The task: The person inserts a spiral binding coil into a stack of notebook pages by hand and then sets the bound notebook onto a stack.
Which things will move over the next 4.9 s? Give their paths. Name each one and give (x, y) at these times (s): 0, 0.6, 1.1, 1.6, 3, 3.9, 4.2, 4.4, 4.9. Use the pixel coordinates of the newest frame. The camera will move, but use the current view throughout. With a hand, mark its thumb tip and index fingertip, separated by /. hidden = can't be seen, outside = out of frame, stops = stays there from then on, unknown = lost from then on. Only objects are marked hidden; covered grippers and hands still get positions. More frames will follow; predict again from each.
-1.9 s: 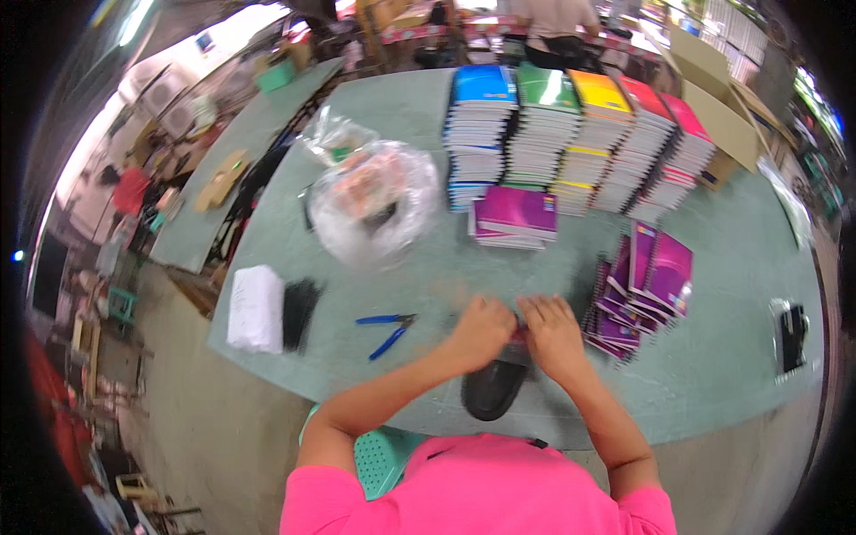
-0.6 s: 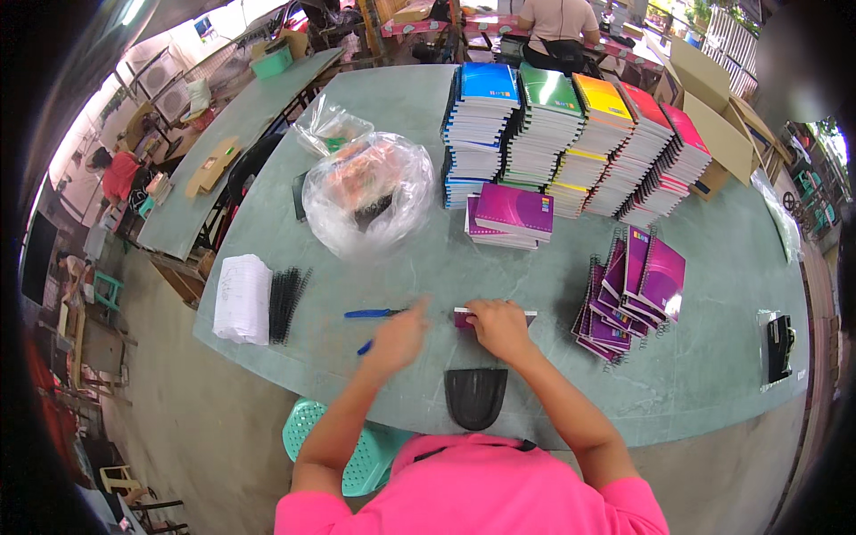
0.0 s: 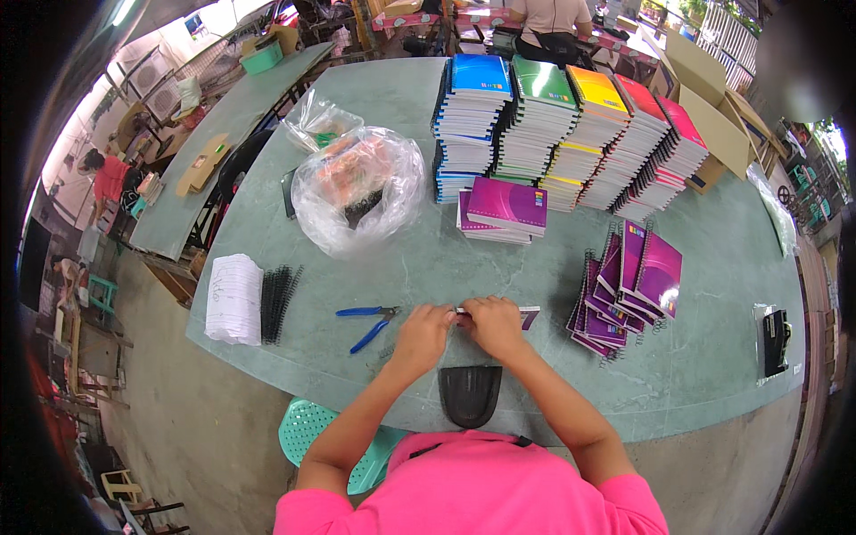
purple notebook: (498, 318) (496, 319) (496, 313) (497, 308) (484, 325) stops
black rubber pad: (469, 395) (469, 395) (469, 395) (469, 395) (475, 302) (464, 383) stops
black spiral coil: (425, 318) (423, 313) (422, 305) (431, 302) (464, 308) (467, 310) (467, 317) stops
left hand: (451, 320)/(446, 312) (442, 322)/(436, 305) (436, 314)/(431, 303) (465, 352)/(454, 336) (468, 312)/(479, 291) (499, 332)/(505, 315) (500, 332)/(502, 319) (506, 336)/(511, 321) (509, 338)/(513, 331)
right hand: (460, 320)/(467, 314) (463, 320)/(460, 311) (457, 315)/(458, 301) (461, 313)/(462, 299) (493, 332)/(491, 322) (492, 330)/(487, 320) (494, 331)/(489, 324) (496, 333)/(493, 331) (499, 338)/(491, 329)

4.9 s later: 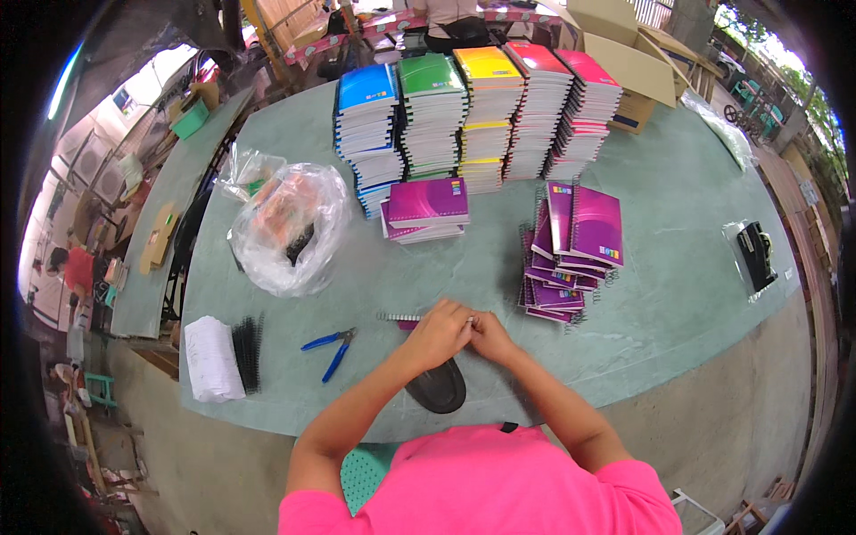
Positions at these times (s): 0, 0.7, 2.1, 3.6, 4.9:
purple notebook: (435, 324) (512, 227) (575, 221) stops
purple notebook: (428, 199) (428, 199) (449, 322) (452, 309) (443, 313)
black spiral coil: (427, 318) (526, 205) (548, 217) stops
left hand: (464, 329)/(466, 321) (470, 225)/(469, 204) (329, 329)/(326, 321) (401, 332)/(397, 323) (393, 335)/(382, 317)
right hand: (458, 331)/(448, 325) (582, 239)/(591, 218) (444, 323)/(445, 320) (422, 321)/(416, 313) (410, 327)/(405, 318)

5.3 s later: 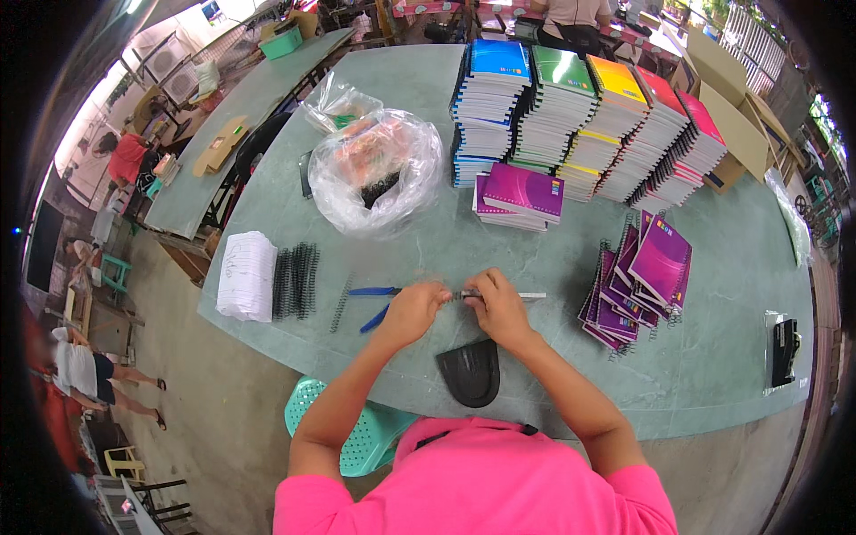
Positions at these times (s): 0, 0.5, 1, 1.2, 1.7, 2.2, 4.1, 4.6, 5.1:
purple notebook: (504, 297) (503, 288) (504, 296) (496, 291) (506, 309) (510, 298) (503, 309) (502, 307) (674, 240)
black rubber pad: (469, 372) (476, 315) (469, 297) (469, 324) (492, 306) (498, 279) (496, 374) stops
black spiral coil: (435, 294) (448, 271) (451, 280) (470, 277) (469, 280) (489, 286) (499, 301) (499, 298) (661, 230)
left hand: (447, 299)/(442, 287) (465, 326)/(460, 297) (456, 297)/(471, 266) (462, 307)/(481, 285) (479, 302)/(493, 281) (490, 294)/(504, 273) (534, 324)/(542, 311) (532, 323)/(539, 312) (517, 208)/(513, 189)
right hand: (467, 303)/(467, 288) (514, 292)/(515, 283) (514, 302)/(511, 293) (509, 301)/(507, 293) (520, 309)/(518, 296) (516, 310)/(515, 297) (523, 321)/(518, 316) (525, 322)/(519, 316) (661, 298)/(669, 268)

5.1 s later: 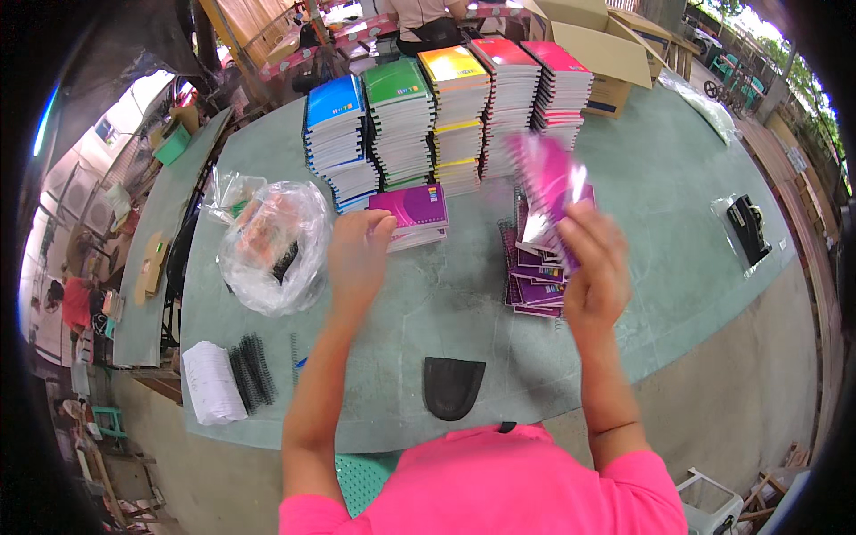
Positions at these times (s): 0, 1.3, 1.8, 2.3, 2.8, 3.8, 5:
purple notebook: (551, 194) (574, 212) stops
purple notebook: (408, 207) (449, 322) (441, 318) (442, 320) (443, 321) (439, 319) (421, 319)
black rubber pad: (452, 387) (452, 387) (452, 387) (452, 387) (452, 387) (452, 387) (398, 349)
black spiral coil: (530, 191) (546, 210) stops
black spiral coil: hidden (299, 347) (359, 348) (377, 339) (374, 340) (376, 337) (372, 319)
left hand: (392, 233)/(383, 217) (308, 348)/(303, 345) (379, 348)/(377, 339) (396, 335)/(392, 335) (396, 338)/(390, 340) (389, 339)/(382, 338) (388, 344)/(382, 321)
right hand: (563, 256)/(553, 225) (439, 327)/(437, 326) (418, 327)/(416, 322) (416, 333)/(409, 326) (415, 333)/(409, 326) (404, 336)/(401, 324) (433, 316)/(427, 311)

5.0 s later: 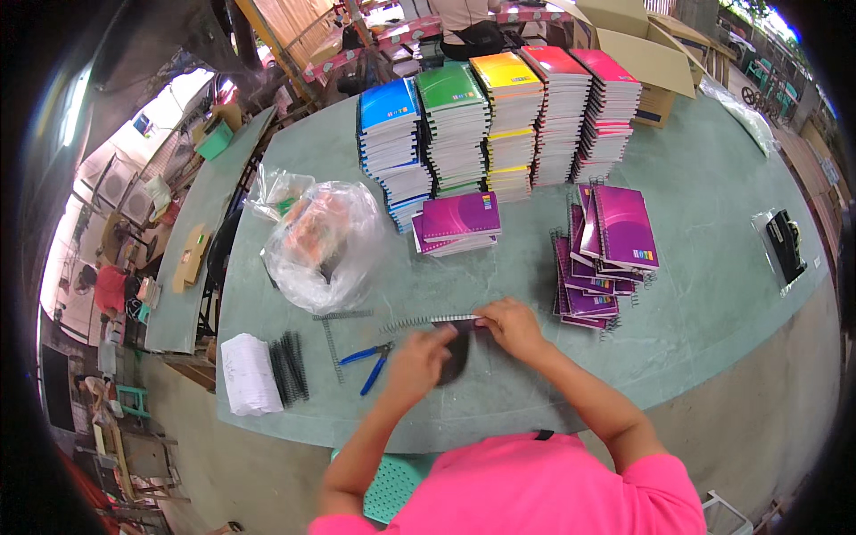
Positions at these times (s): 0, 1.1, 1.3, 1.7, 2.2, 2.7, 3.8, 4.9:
purple notebook: (471, 324) (473, 322) (473, 322) (476, 326) (472, 326) (479, 335) (624, 233) (605, 246)
black rubber pad: (448, 352) (479, 404) stops
black spiral coil: (423, 321) (462, 316) (462, 318) (465, 321) (463, 322) (466, 331) (600, 218) (576, 233)
left hand: (438, 346)/(434, 323) (478, 376)/(476, 354) (479, 363)/(475, 341) (493, 330)/(494, 317) (507, 333)/(509, 319) (509, 337)/(506, 306) (596, 275)/(589, 220) (589, 222)/(569, 214)
right hand: (483, 322)/(478, 316) (489, 326)/(481, 317) (486, 326)/(479, 316) (494, 332)/(490, 328) (498, 333)/(492, 324) (505, 337)/(494, 328) (638, 249)/(640, 239) (643, 221)/(631, 212)

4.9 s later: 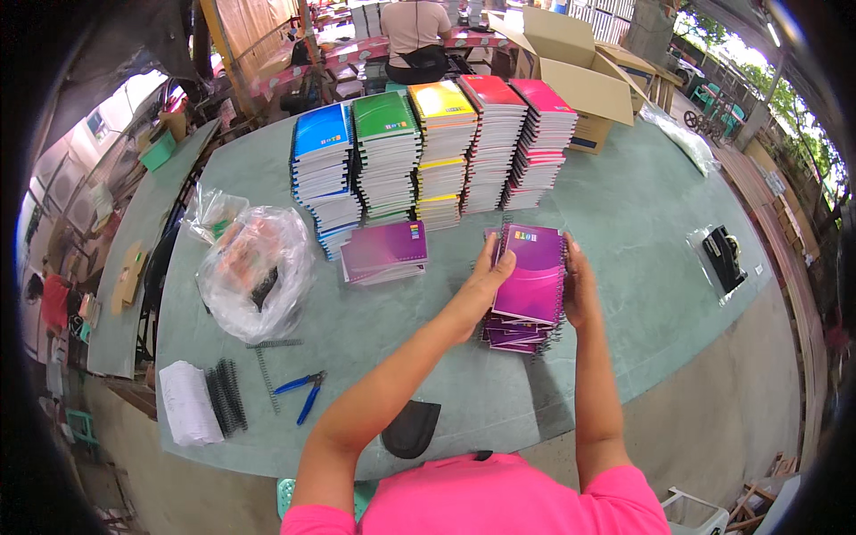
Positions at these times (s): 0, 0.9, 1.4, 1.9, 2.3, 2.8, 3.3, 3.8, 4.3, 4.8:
purple notebook: (388, 245) (402, 277) (417, 347) (411, 351) (416, 350) (411, 350) (409, 346) (407, 348) (402, 344) (402, 340)
black rubber pad: (411, 428) (411, 428) (411, 428) (411, 428) (411, 428) (411, 428) (411, 428) (409, 425) (343, 348) (396, 419)
black spiral coil: (274, 344) (274, 344) (276, 350) (313, 359) (338, 380) (348, 369) (346, 364) (333, 359) (332, 351) (329, 349)
left hand: (512, 251)/(494, 242) (393, 315)/(395, 294) (301, 347)/(297, 339) (340, 366)/(340, 356) (369, 365)/(366, 356) (370, 376)/(358, 358) (365, 370)/(356, 363) (397, 399)/(385, 390) (347, 360)/(342, 332) (393, 410)/(388, 390)
right hand: (570, 246)/(559, 237) (434, 352)/(422, 331) (399, 357)/(400, 349) (389, 358)/(392, 353) (388, 361)/(393, 355) (373, 359)/(377, 352) (387, 354)/(385, 346) (388, 352)/(386, 342) (406, 342)/(402, 338) (377, 347)/(379, 338)

